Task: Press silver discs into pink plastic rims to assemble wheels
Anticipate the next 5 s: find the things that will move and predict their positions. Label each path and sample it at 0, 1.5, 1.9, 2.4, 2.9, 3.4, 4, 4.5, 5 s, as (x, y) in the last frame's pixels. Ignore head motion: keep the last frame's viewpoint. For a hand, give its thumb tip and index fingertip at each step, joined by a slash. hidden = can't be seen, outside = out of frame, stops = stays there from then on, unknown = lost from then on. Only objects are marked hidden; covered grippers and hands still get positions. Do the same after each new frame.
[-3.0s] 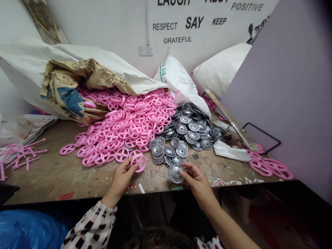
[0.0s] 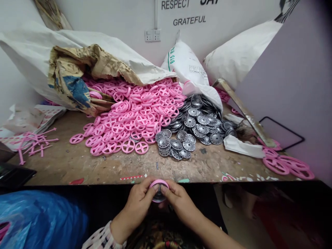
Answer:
pink plastic wheel rim: (142, 147) (141, 151) (151, 157) (150, 160) (156, 165) (153, 159) (156, 173) (154, 183) hidden
silver disc: hidden hidden (152, 153) (150, 163) (156, 169) (153, 162) (156, 177) (154, 183) hidden
left hand: (159, 185)/(164, 184) (140, 154)/(139, 155) (146, 156)/(145, 153) (150, 158)/(146, 156) (157, 163)/(152, 162) (151, 161)/(154, 155) (155, 169)/(159, 166) (150, 166)/(151, 162) (135, 140)/(137, 137)
right hand: (160, 185)/(155, 189) (165, 141)/(170, 143) (160, 150)/(159, 152) (156, 160)/(154, 154) (157, 163)/(156, 161) (157, 163)/(159, 154) (154, 169)/(152, 168) (154, 178)/(152, 179) (151, 189)/(150, 187)

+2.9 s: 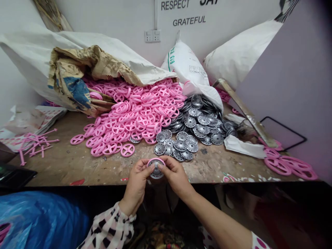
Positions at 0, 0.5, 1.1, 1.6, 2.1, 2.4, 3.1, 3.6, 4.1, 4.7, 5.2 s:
pink plastic wheel rim: (156, 166) (154, 160) (157, 174) (155, 183) hidden hidden hidden hidden hidden hidden hidden
silver disc: (156, 169) (154, 163) (157, 178) (155, 184) hidden hidden hidden hidden hidden hidden hidden
pink plastic wheel rim: hidden hidden hidden hidden hidden hidden (134, 148) (145, 163) (151, 161) (153, 174) (150, 165)
silver disc: (134, 140) (134, 140) (134, 140) (134, 140) (136, 144) (137, 146) (139, 152) (145, 160) (152, 163) (152, 177) (150, 169)
left hand: (157, 164)/(153, 163) (152, 161)/(155, 156) (155, 169)/(159, 167) (151, 166)/(152, 163) (135, 141)/(137, 137) (136, 142)/(137, 142) (135, 151)/(133, 149) (141, 156)/(138, 157) (151, 161)/(150, 158) (152, 169)/(154, 168) (148, 168)/(153, 162)
right hand: (157, 164)/(156, 161) (158, 164)/(159, 155) (155, 170)/(153, 169) (155, 179)/(153, 180) (151, 190)/(151, 188) (152, 186)/(149, 187) (150, 162)/(150, 161) (155, 164)/(147, 160) (159, 160)/(155, 155) (154, 169)/(152, 165) (157, 170)/(157, 159)

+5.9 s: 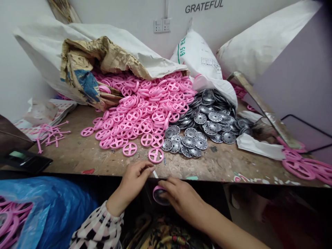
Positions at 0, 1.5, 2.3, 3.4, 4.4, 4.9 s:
pink plastic wheel rim: (156, 156) (161, 158) (164, 159) (162, 159) (161, 163) (162, 163)
silver disc: (167, 145) (162, 159) (163, 161) (161, 163) stops
left hand: (154, 169)/(156, 168) (164, 158)/(161, 154) (163, 156)/(164, 155) (161, 156)/(162, 157) (159, 159)/(162, 158) (160, 160)/(163, 159)
right hand: (163, 191)/(157, 185) (167, 158)/(164, 153) (165, 154)/(157, 158) (163, 156)/(157, 152) unknown

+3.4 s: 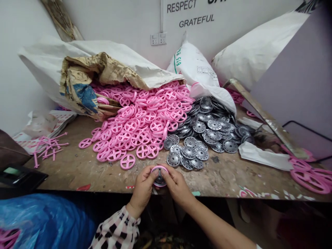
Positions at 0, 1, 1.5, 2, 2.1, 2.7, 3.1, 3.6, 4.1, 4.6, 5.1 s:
left hand: (159, 170)/(161, 170) (157, 173)/(160, 172) (158, 175)/(161, 173) (154, 173)/(158, 168) (152, 170)/(156, 165) (155, 169)/(159, 166) (155, 172)/(158, 166) (157, 172)/(160, 168) stops

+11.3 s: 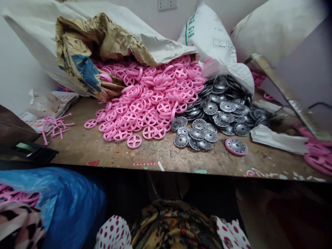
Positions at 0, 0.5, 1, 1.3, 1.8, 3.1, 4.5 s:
pink plastic wheel rim: (149, 132) (149, 132) (149, 132) (149, 132) (149, 132) (156, 141) (176, 190)
silver disc: (181, 140) (181, 140) (181, 140) (181, 140) (181, 140) (179, 141) (177, 190)

